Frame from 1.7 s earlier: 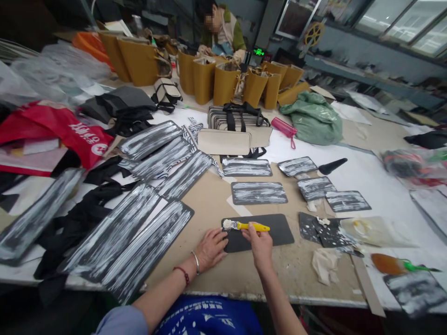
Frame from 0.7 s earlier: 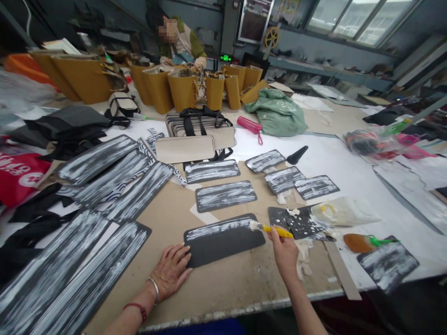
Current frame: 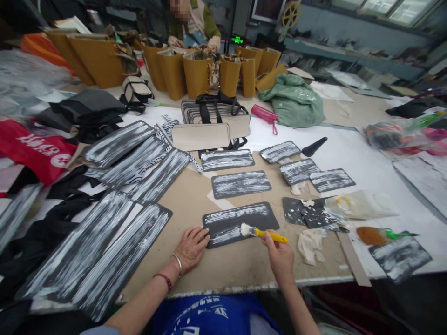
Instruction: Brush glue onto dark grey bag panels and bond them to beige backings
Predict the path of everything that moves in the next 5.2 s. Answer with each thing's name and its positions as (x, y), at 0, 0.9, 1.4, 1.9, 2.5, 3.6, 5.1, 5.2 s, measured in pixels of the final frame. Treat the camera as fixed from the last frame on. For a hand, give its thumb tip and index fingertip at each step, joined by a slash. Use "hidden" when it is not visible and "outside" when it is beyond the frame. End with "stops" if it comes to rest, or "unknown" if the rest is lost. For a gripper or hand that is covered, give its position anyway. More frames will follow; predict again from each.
yellow-handled glue brush: (264, 234) (364, 206) (349, 204) (300, 213) (229, 226) (268, 246) (293, 226) (294, 227)
right hand: (265, 234)/(263, 233) (364, 203)/(360, 205) (350, 207)/(348, 205) unknown

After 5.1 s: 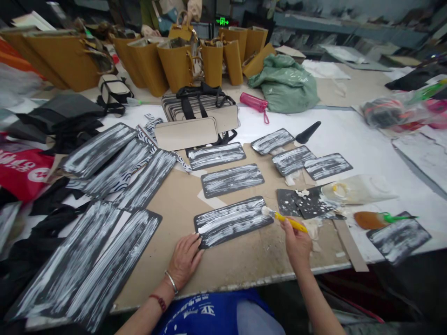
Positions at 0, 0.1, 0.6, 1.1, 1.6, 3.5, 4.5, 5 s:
yellow-handled glue brush: (285, 221) (286, 221) (228, 232) (258, 223) (265, 226) (267, 216) (268, 214) (260, 212)
dark grey bag panel: (233, 221) (233, 221) (233, 221) (233, 221) (233, 221) (167, 209) (177, 198) (175, 199)
left hand: (199, 250)/(202, 242) (198, 250)/(202, 242) (191, 228)/(198, 216) (193, 228)/(200, 217) (192, 226)/(200, 218) (134, 235)/(130, 234) (155, 229)/(153, 225) unknown
right hand: (284, 221)/(282, 218) (289, 223)/(286, 219) (232, 231)/(231, 229) (259, 223)/(257, 222) (267, 227)/(266, 225) (267, 217)/(267, 213) (268, 215)/(268, 212) unknown

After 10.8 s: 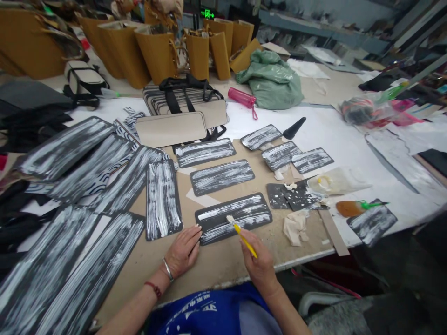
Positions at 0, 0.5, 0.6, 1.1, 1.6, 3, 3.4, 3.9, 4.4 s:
yellow-handled glue brush: (242, 234) (224, 231) (212, 235) (214, 252) (275, 230) (246, 235) (243, 237) (247, 238) (250, 223)
left hand: (196, 244)/(205, 233) (194, 247)/(203, 234) (193, 247)/(202, 235) (192, 250)/(201, 237) (201, 251)/(203, 238) (190, 225)/(199, 217) (189, 219)/(197, 217) (198, 227)/(197, 233) (199, 234)/(198, 241)
right hand: (247, 242)/(241, 230) (226, 242)/(219, 231) (220, 246)/(210, 236) (224, 258)/(209, 248) (278, 231)/(274, 228) (246, 244)/(244, 234) (242, 246)/(241, 235) (250, 249)/(246, 238) (249, 226)/(247, 221)

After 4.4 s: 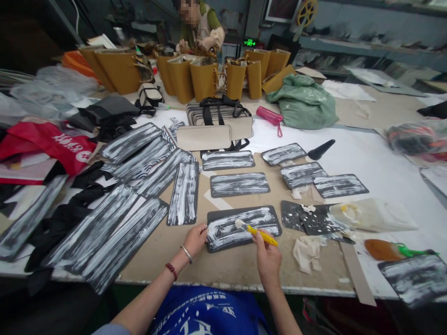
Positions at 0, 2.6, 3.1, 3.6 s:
yellow-handled glue brush: (256, 233) outside outside (331, 290)
dark grey bag panel: (244, 228) (372, 276) (340, 268) (337, 263)
left hand: (208, 231)/(206, 237) (354, 258)/(335, 254) (311, 257)/(311, 257) (232, 243)/(233, 242)
right hand: (255, 234)/(254, 231) outside unknown

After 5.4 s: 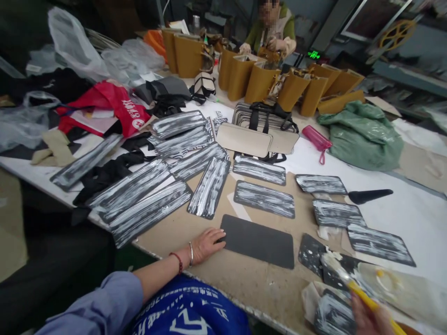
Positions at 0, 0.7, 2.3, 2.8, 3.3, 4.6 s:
yellow-handled glue brush: hidden (260, 234) hidden (242, 228) (317, 273) (300, 282)

